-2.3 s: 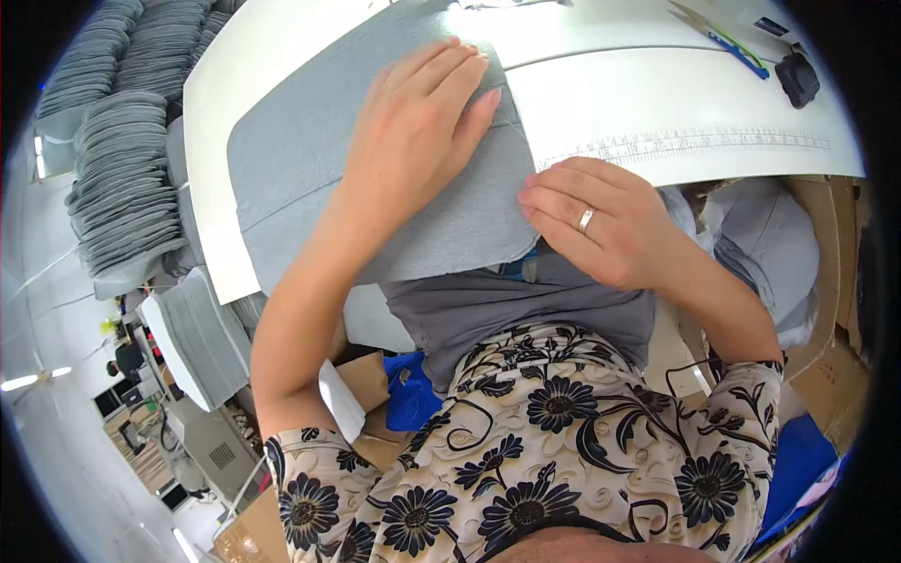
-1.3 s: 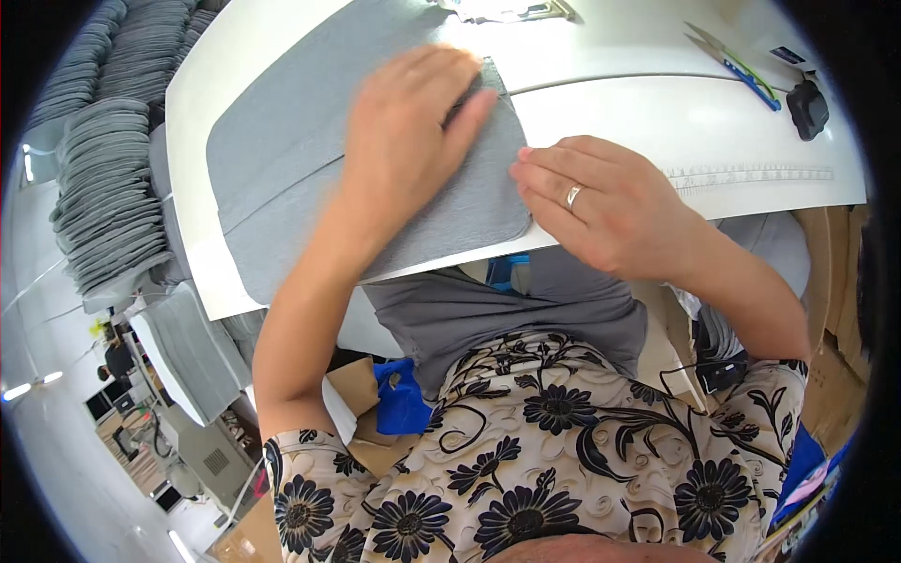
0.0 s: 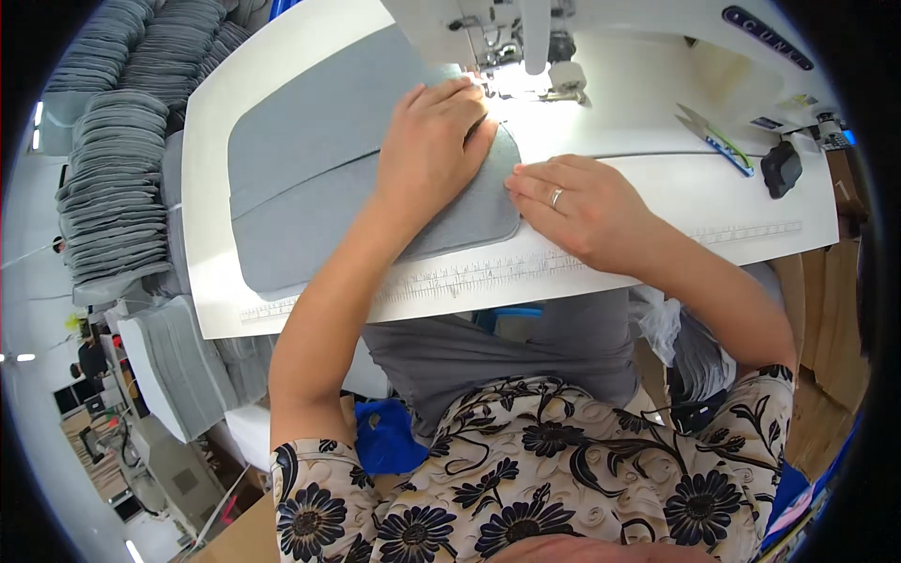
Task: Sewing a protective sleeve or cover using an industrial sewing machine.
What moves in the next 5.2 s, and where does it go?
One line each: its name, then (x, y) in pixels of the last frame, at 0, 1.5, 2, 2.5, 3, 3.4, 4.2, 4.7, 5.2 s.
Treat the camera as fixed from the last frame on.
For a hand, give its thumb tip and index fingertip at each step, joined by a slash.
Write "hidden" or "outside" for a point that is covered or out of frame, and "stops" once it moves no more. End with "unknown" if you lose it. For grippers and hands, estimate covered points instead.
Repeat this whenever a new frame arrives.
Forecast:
gray fabric cover panel: (366, 158) (350, 128) (312, 152) (330, 147) (359, 213) (380, 226) (386, 224) (394, 243) (407, 248)
left hand: (492, 123)/(486, 104) (466, 167)/(499, 143) (469, 111)/(473, 95) (471, 131)/(488, 107) (500, 130)/(489, 114) (504, 124)/(493, 99) (484, 128)/(454, 98) (472, 121)/(461, 91) (486, 136)/(472, 107)
right hand: (543, 217)/(532, 198) (545, 157)/(517, 136) (539, 118)/(526, 105) (538, 125)/(514, 105) (542, 122)/(527, 103) (535, 112)/(525, 98) (466, 271)/(462, 289) (500, 272)/(494, 284) (515, 279)/(508, 294)

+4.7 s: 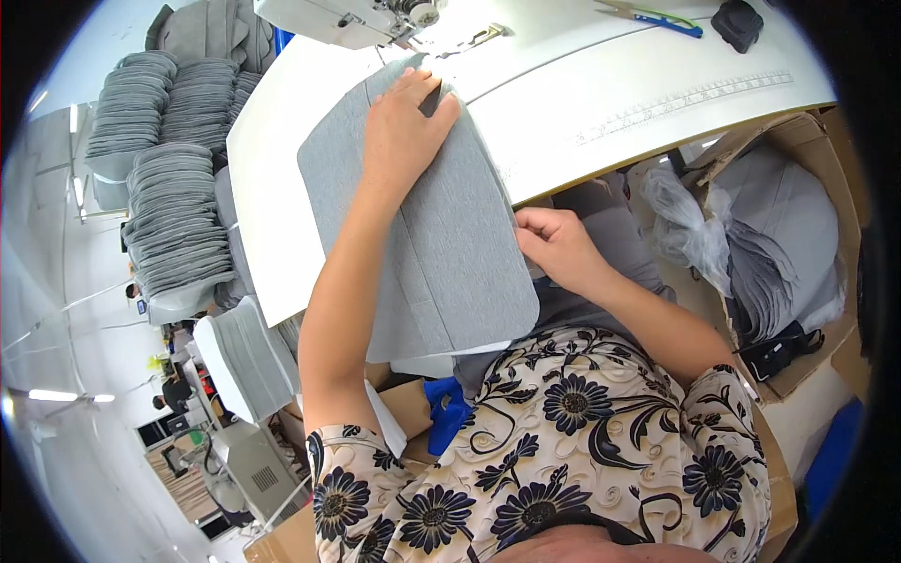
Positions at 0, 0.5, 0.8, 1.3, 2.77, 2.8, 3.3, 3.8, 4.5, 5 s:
gray fabric cover panel: (405, 218) (416, 220) (420, 216) (411, 209) (417, 227) (418, 226) (399, 199) (389, 167) (365, 97) (367, 104)
left hand: (448, 100)/(435, 78) (461, 108)/(445, 88) (460, 100)/(447, 85) (518, 295)/(525, 256) (478, 130)/(462, 97) (477, 132)/(462, 100) (464, 110)/(449, 83) (498, 192)/(491, 147) (466, 131)/(460, 98) (453, 140)/(472, 111)
right hand: (508, 227)/(509, 241) (524, 231)/(526, 250) (528, 221)/(520, 233) (539, 271)/(534, 281) (577, 302)/(565, 287) (579, 305)/(568, 290) (573, 287)/(569, 274) (552, 242)/(538, 221) (490, 105)/(484, 94) (513, 108)/(482, 101)

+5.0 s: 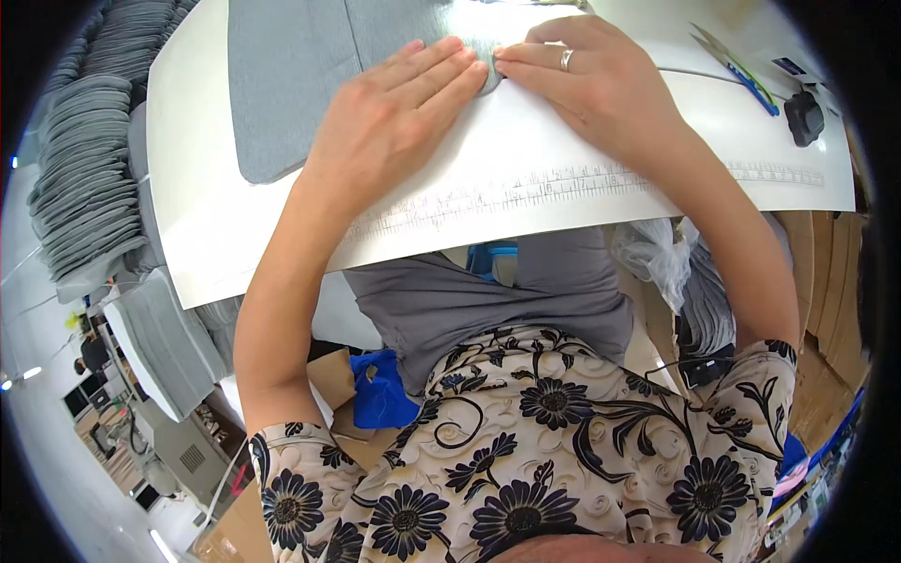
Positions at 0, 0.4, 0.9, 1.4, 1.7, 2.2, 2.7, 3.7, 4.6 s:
gray fabric cover panel: (349, 28) (315, 37) (272, 62) (307, 97) (306, 86) (299, 82) (302, 74) (339, 127) (345, 110)
left hand: (447, 95)/(485, 67) (436, 55)/(438, 43) (447, 32)/(440, 26) (461, 42)/(459, 27) (454, 48)/(437, 20) (434, 41)/(423, 21) (430, 43)/(421, 27) (483, 55)/(465, 52) (455, 210)/(478, 162)
right hand: (537, 80)/(504, 60) (517, 38)/(506, 27) (511, 26)/(496, 15) (516, 35)/(496, 20) (508, 68)/(491, 56) (434, 172)/(409, 147) (400, 175)/(395, 116) (502, 179)/(496, 153) (485, 195)/(459, 200)

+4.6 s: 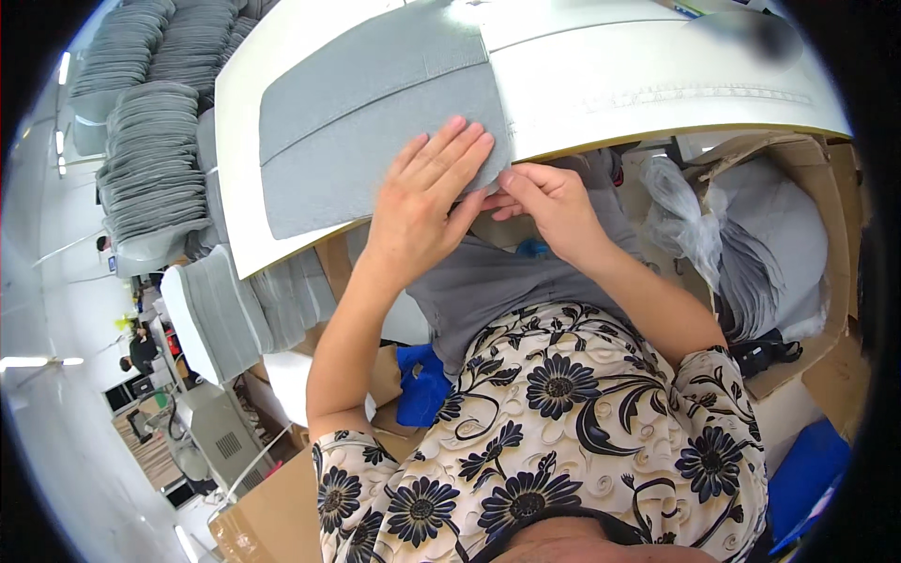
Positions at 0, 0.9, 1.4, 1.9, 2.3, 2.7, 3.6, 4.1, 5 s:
gray fabric cover panel: (377, 106) (373, 101) (384, 104) (383, 109) (387, 134) (389, 128) (373, 88) (357, 63) (360, 65)
left hand: (477, 189)/(490, 141) (474, 176)/(481, 155) (481, 190)/(495, 161) (479, 171)/(489, 147) (493, 91)/(493, 67) (498, 88)/(500, 65) (482, 40)/(468, 40) (478, 103)/(480, 73) (473, 117)/(498, 88)
right hand: (504, 175)/(483, 184) (477, 170)/(458, 185) (510, 181)/(503, 183) (530, 181)/(521, 161) (565, 210)/(556, 185) (585, 216)/(573, 190) (548, 138)/(545, 125) (514, 83)/(510, 72) (539, 96)/(517, 81)

